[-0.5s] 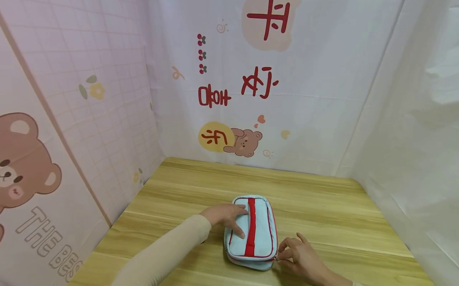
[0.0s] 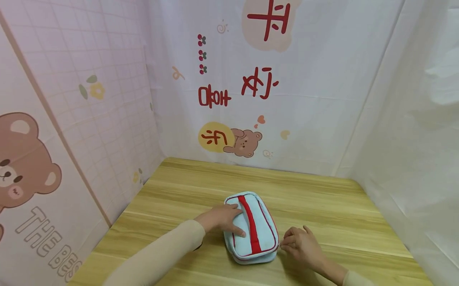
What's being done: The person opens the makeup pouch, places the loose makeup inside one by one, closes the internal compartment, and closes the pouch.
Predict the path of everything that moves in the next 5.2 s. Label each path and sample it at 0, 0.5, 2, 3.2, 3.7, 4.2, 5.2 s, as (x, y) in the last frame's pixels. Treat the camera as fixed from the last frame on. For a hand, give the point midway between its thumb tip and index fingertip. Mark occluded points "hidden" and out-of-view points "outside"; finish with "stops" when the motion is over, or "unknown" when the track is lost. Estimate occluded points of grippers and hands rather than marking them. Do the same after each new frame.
right hand: (282, 250) (283, 231) (276, 209) (281, 221) (284, 226) (283, 240) (274, 252)

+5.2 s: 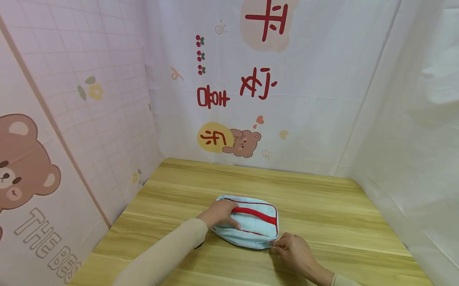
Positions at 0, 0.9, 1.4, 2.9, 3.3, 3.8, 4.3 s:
left hand: (240, 220) (233, 194) (230, 199) (222, 223) (227, 233) (227, 214) (236, 190)
right hand: (273, 251) (277, 223) (268, 225) (275, 206) (272, 205) (274, 206) (266, 224)

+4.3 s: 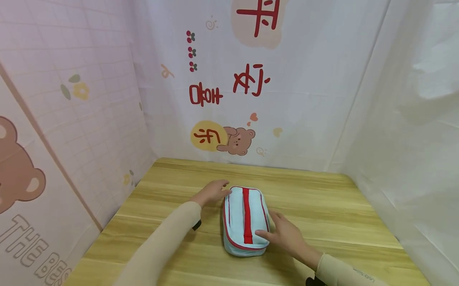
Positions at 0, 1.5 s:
left hand: (230, 188) (223, 198)
right hand: (262, 222) (276, 219)

